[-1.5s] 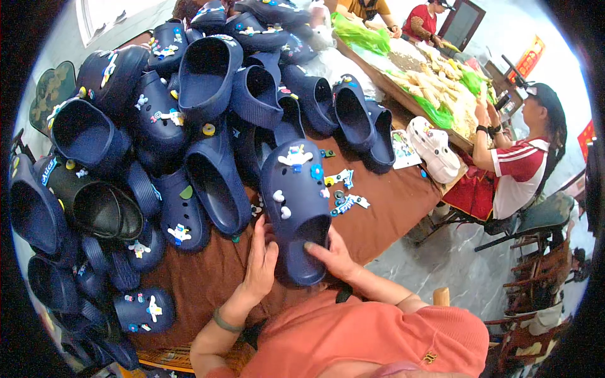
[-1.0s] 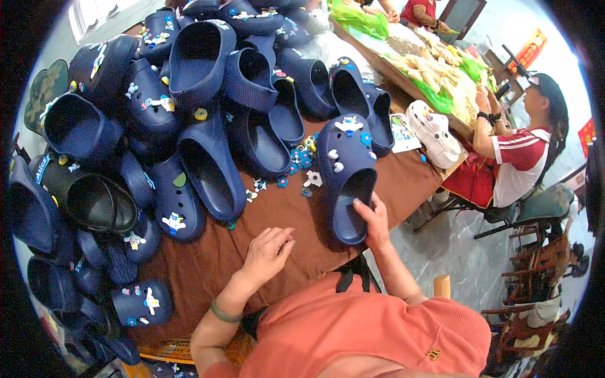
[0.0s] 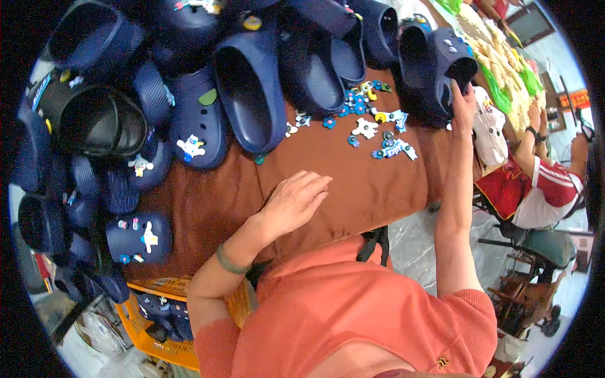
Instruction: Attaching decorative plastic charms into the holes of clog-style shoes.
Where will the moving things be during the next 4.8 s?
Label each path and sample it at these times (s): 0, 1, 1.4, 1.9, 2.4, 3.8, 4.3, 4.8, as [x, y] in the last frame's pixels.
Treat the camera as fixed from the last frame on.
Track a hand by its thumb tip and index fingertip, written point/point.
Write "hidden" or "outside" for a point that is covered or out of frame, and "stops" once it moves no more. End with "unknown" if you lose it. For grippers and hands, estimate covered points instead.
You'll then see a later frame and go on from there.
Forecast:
left hand: [325, 193]/[328, 180] [340, 182]/[321, 183] [335, 186]/[319, 194] [344, 190]/[326, 195] [349, 181]/[332, 185] [334, 170]/[324, 180] [319, 135]/[319, 137] outside
right hand: [452, 79]/[457, 73] [306, 160]/[301, 152] [308, 160]/[303, 153] [318, 164]/[311, 157] [323, 158]/[319, 149] [302, 155]/[299, 147] [296, 152]/[293, 147] [290, 155]/[286, 152]

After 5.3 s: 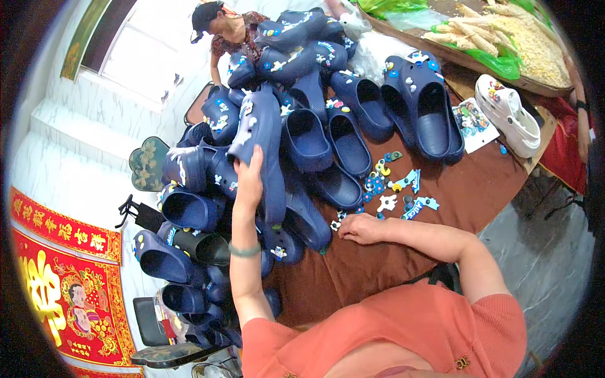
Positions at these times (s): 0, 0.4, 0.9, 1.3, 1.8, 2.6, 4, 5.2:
navy clog: [260, 146] [329, 258] [345, 259] [338, 268] [344, 259] [342, 261] [344, 257] [341, 261]
left hand: [258, 163]/[259, 146] [320, 299]/[323, 269] [348, 300]/[344, 272] [346, 296]/[342, 277] [350, 264]/[352, 252] [349, 262]/[355, 248] [334, 257]/[349, 257] [342, 258]/[352, 253]
right hand: [345, 239]/[342, 237] [347, 237]/[340, 228] [347, 202]/[343, 213] [345, 233]/[344, 228] [383, 239]/[376, 233] [415, 193]/[415, 187] [353, 238]/[352, 228] [352, 232]/[354, 228]

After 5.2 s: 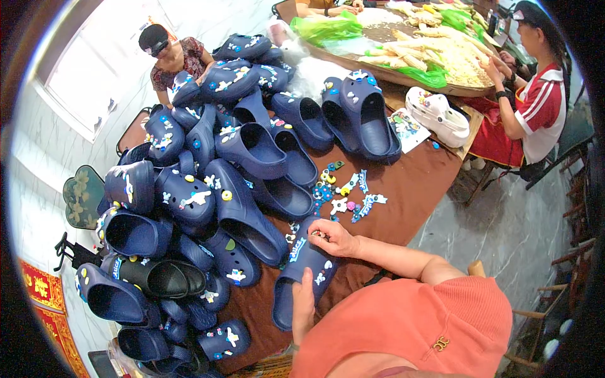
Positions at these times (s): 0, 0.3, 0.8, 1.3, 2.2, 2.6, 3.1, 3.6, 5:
left hand: [305, 267]/[313, 263] [305, 266]/[312, 262] [304, 268]/[306, 261] [307, 268]/[306, 259] [309, 268]/[308, 261] [321, 275]/[313, 260] [324, 276]/[312, 259] [326, 281]/[316, 266] [323, 273]/[313, 262]
right hand: [310, 239]/[311, 236] [310, 239]/[312, 238] [291, 263]/[293, 255] [293, 264]/[295, 252] [298, 266]/[310, 256] stops

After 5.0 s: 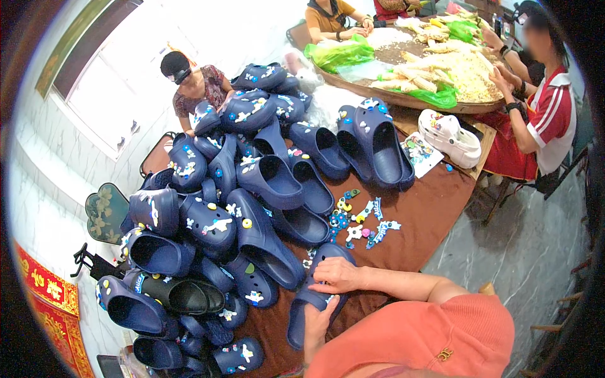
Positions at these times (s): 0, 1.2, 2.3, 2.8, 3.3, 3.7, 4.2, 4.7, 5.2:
blue Alice banner charm: hidden hidden hidden hidden hidden hidden hidden [359, 222] [373, 241]

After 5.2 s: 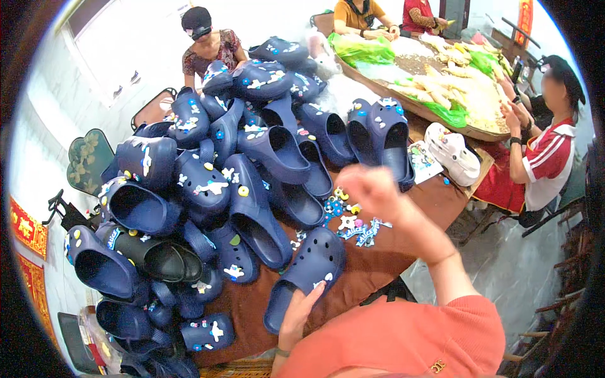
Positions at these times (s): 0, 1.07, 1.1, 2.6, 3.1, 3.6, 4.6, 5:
navy clog: [306, 277] [305, 275] [305, 274] [304, 276] [302, 275] [302, 279] [305, 279] [285, 269]
left hand: [322, 283]/[319, 268] [307, 277]/[317, 288] [307, 276]/[317, 288] [301, 276]/[311, 283] [304, 275]/[311, 278] [300, 278]/[313, 284] [310, 278]/[316, 273] [282, 289]/[285, 274]
right hand: [340, 187]/[337, 185] [319, 291]/[309, 277] [320, 291]/[311, 278] [314, 287]/[316, 280] [333, 286]/[336, 277] [346, 285]/[341, 273] [343, 282]/[340, 259] [351, 246]/[341, 226]

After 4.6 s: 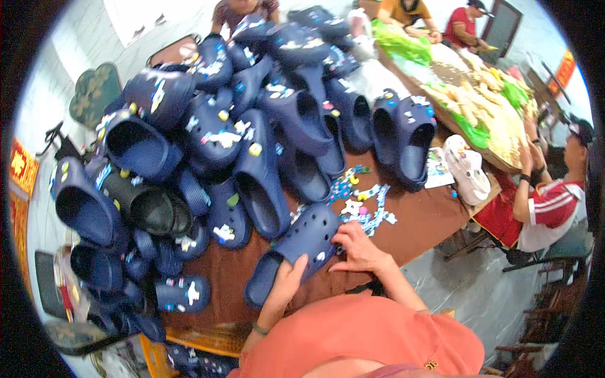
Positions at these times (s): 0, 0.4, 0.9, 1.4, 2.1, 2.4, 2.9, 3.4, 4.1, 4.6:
navy clog: [295, 253] [281, 240] [301, 256] [296, 245] [297, 248] stops
white heart charm: [320, 256] [320, 256] [320, 256] [320, 256] [324, 250] [323, 254] [326, 248] [360, 224] [353, 228] [357, 225]
left hand: [301, 253]/[306, 249] [273, 262]/[279, 245] [302, 267]/[305, 258] [305, 241]/[311, 235] [307, 245]/[310, 239] [303, 247]/[307, 240] [307, 244]/[310, 237] [309, 249]/[309, 239] [313, 251]/[311, 237] [313, 253]/[309, 239]
right hand: [332, 265]/[335, 241] [348, 230]/[345, 207] [340, 228]/[328, 219] [340, 236]/[341, 224] [324, 255]/[320, 242] [323, 257]/[318, 245] [326, 250]/[329, 242] [360, 225]/[364, 218] [353, 232]/[358, 224] [356, 227]/[360, 221]

